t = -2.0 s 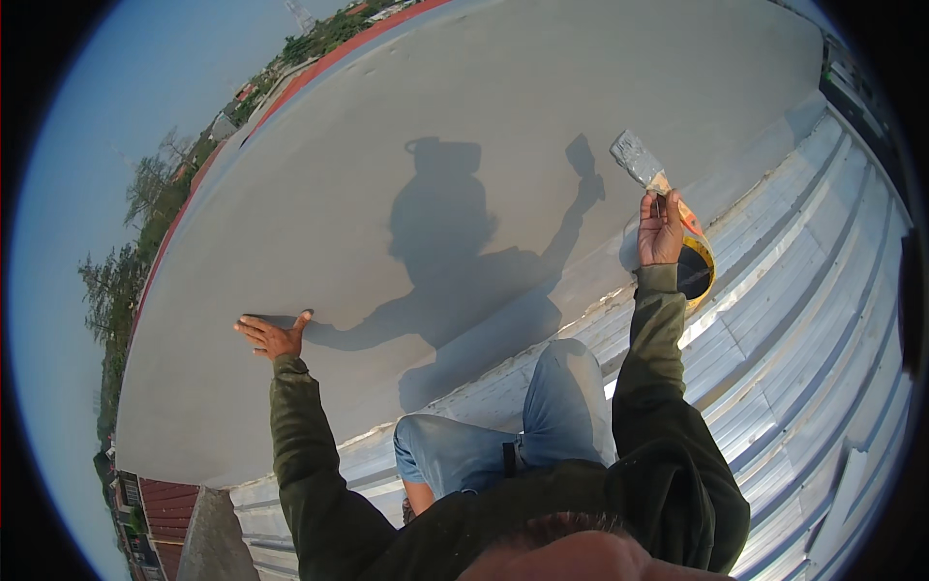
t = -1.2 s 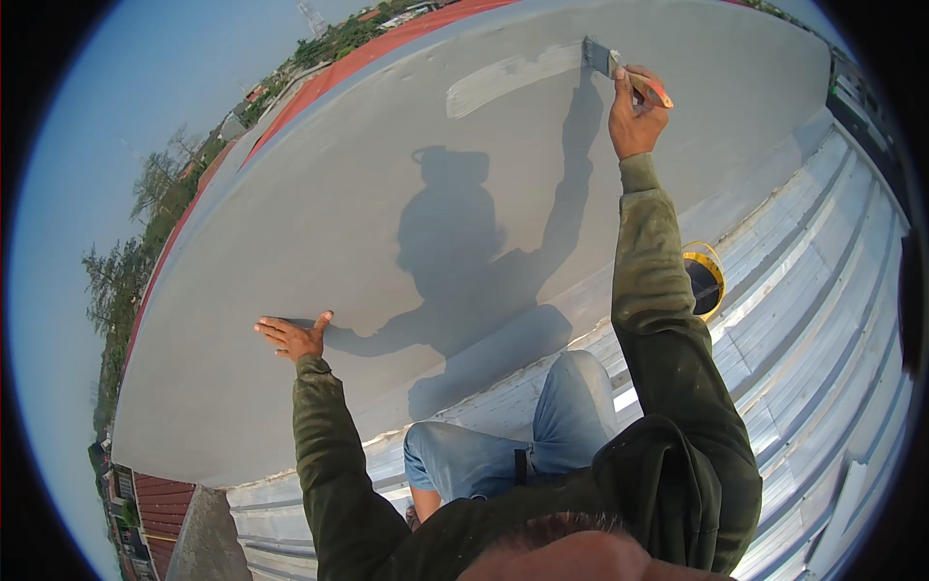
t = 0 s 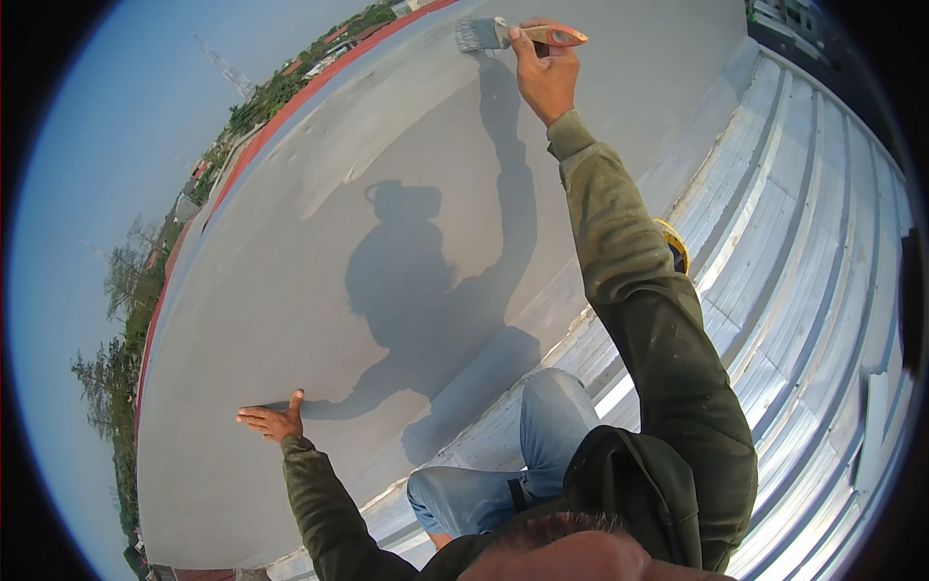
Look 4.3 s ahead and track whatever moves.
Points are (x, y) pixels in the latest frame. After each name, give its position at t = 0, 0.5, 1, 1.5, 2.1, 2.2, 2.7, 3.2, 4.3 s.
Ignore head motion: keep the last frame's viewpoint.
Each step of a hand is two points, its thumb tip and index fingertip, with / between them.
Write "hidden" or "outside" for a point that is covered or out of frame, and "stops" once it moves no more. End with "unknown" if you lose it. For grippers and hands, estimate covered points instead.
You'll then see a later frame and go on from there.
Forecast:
paintbrush with orange-tipped wooden handle: (518, 33) (483, 58) (367, 138) (473, 74) (512, 105) (498, 112) (589, 44) (562, 45) (458, 71)
right hand: (514, 33)/(522, 33) (475, 63)/(480, 59) (361, 145)/(360, 140) (453, 78)/(459, 80) (494, 108)/(502, 104) (486, 115)/(494, 110) (583, 39)/(586, 38) (559, 42)/(560, 45) (447, 77)/(455, 73)

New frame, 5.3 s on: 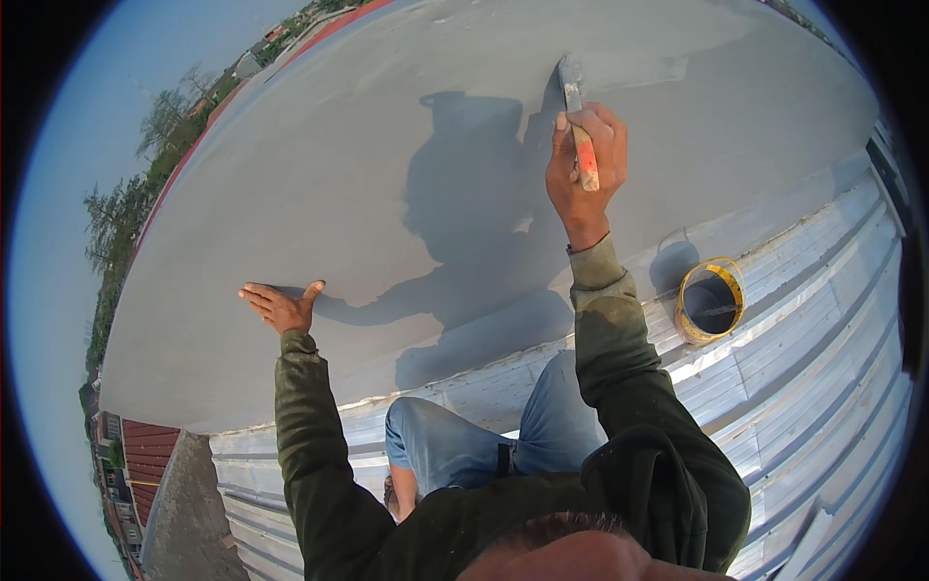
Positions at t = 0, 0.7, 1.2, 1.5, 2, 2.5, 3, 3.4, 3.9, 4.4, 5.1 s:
paintbrush with orange-tipped wooden handle: (576, 116) (300, 200) (246, 200) (660, 47) (768, 173) (712, 299) (708, 299) (733, 327) (713, 330) (722, 319) (672, 159)
right hand: (558, 125)/(570, 119) (321, 198)/(314, 191) (267, 195)/(255, 190) (654, 40)/(661, 40) (768, 169)/(767, 170) (706, 281)/(713, 286) (706, 285)/(709, 288) (740, 325)/(734, 325) (720, 344)/(713, 341) (726, 331)/(723, 325) (680, 165)/(682, 159)

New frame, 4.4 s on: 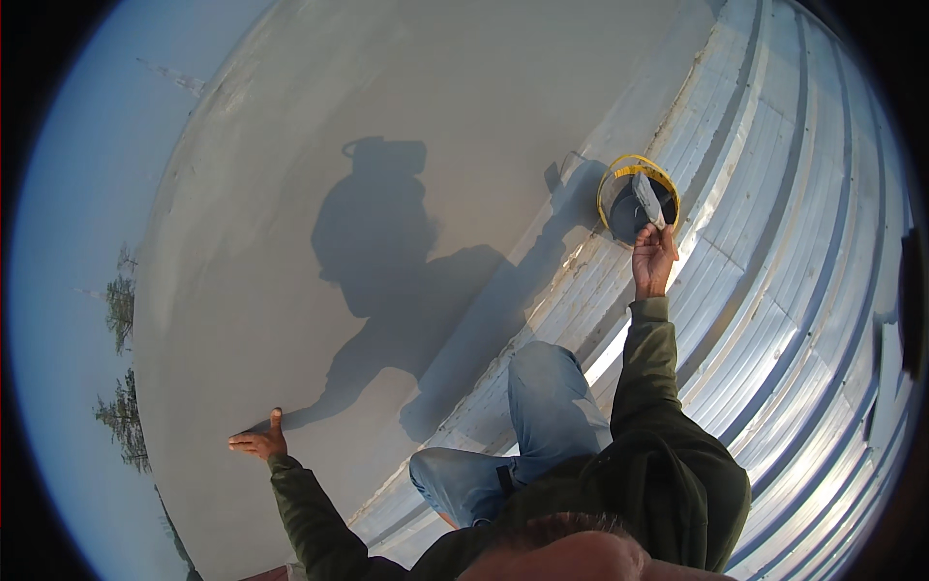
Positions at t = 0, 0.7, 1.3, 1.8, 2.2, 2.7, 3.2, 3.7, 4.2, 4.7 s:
paintbrush with orange-tipped wooden handle: (658, 218) (468, 116) (339, 271) (431, 117) (504, 31) (489, 30) (489, 13) (442, 52) (436, 101) (331, 306)
right hand: (669, 228)/(662, 223) (477, 117)/(482, 106) (343, 283)/(340, 276) (426, 128)/(432, 120) (497, 40)/(502, 36) (482, 38)/(485, 33) (482, 21)/(486, 16) (435, 58)/(438, 49) (436, 105)/(444, 90) (334, 318)/(329, 313)

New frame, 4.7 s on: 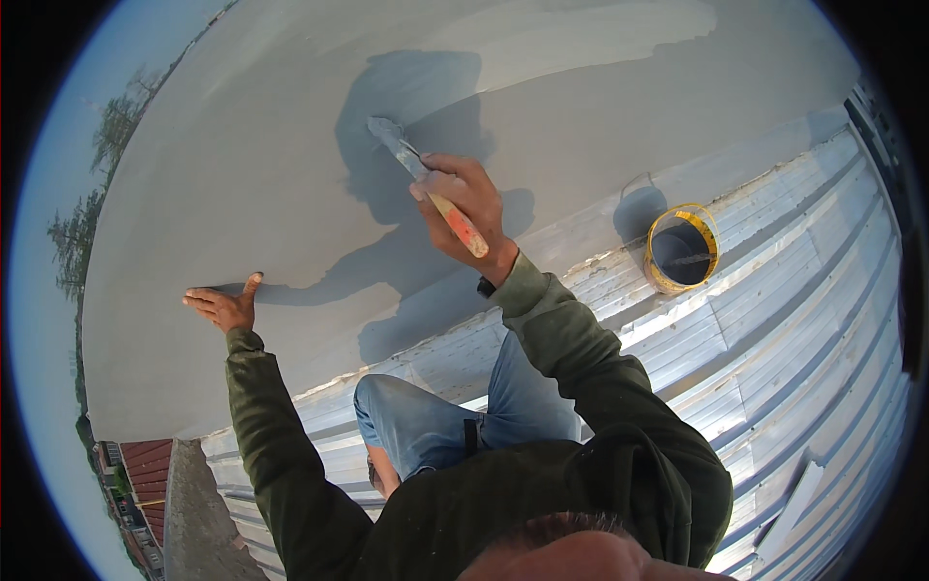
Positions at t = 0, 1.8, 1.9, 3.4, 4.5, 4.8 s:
paintbrush with orange-tipped wooden handle: (424, 180) (639, 120) (656, 121) (595, 147) (722, 86) (634, 109)
right hand: (417, 195)/(420, 186) (593, 123)/(602, 120) (619, 122)/(628, 120) (608, 141)/(616, 141) (722, 89)/(720, 88) (638, 108)/(643, 107)

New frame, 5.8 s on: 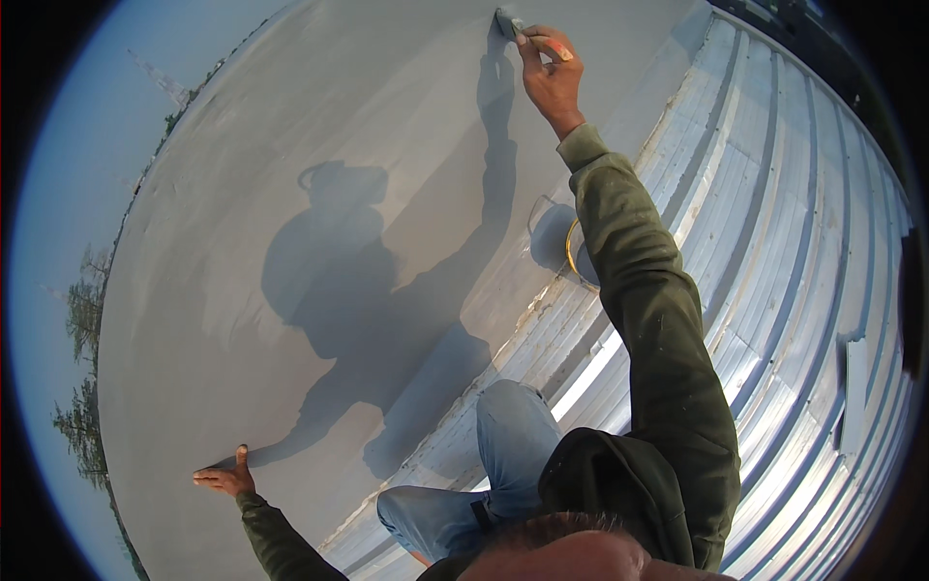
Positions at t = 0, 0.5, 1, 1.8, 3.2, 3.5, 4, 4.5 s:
paintbrush with orange-tipped wooden handle: (530, 36) (565, 92) (366, 300) (458, 103) (621, 249) (601, 247) (641, 260) (629, 283)
right hand: (516, 44)/(521, 41) (554, 96)/(556, 92) (378, 299)/(375, 291) (442, 115)/(451, 105) (605, 237)/(614, 235) (594, 230)/(597, 239) (640, 256)/(637, 256) (643, 294)/(635, 299)

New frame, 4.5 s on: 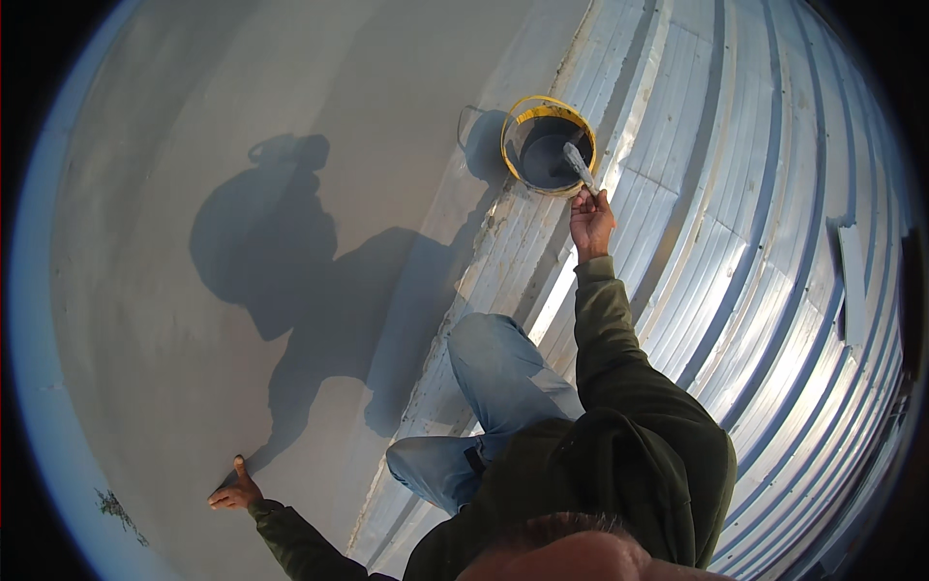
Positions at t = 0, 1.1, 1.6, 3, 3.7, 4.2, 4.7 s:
paintbrush with orange-tipped wooden handle: (589, 180) (566, 174) (371, 215) (308, 311) (368, 156) (357, 181) (454, 71)
right hand: (607, 190)/(599, 196) (578, 183)/(571, 178) (387, 214)/(384, 204) (325, 302)/(319, 298) (374, 149)/(377, 137) (361, 195)/(359, 188) (444, 87)/(447, 81)

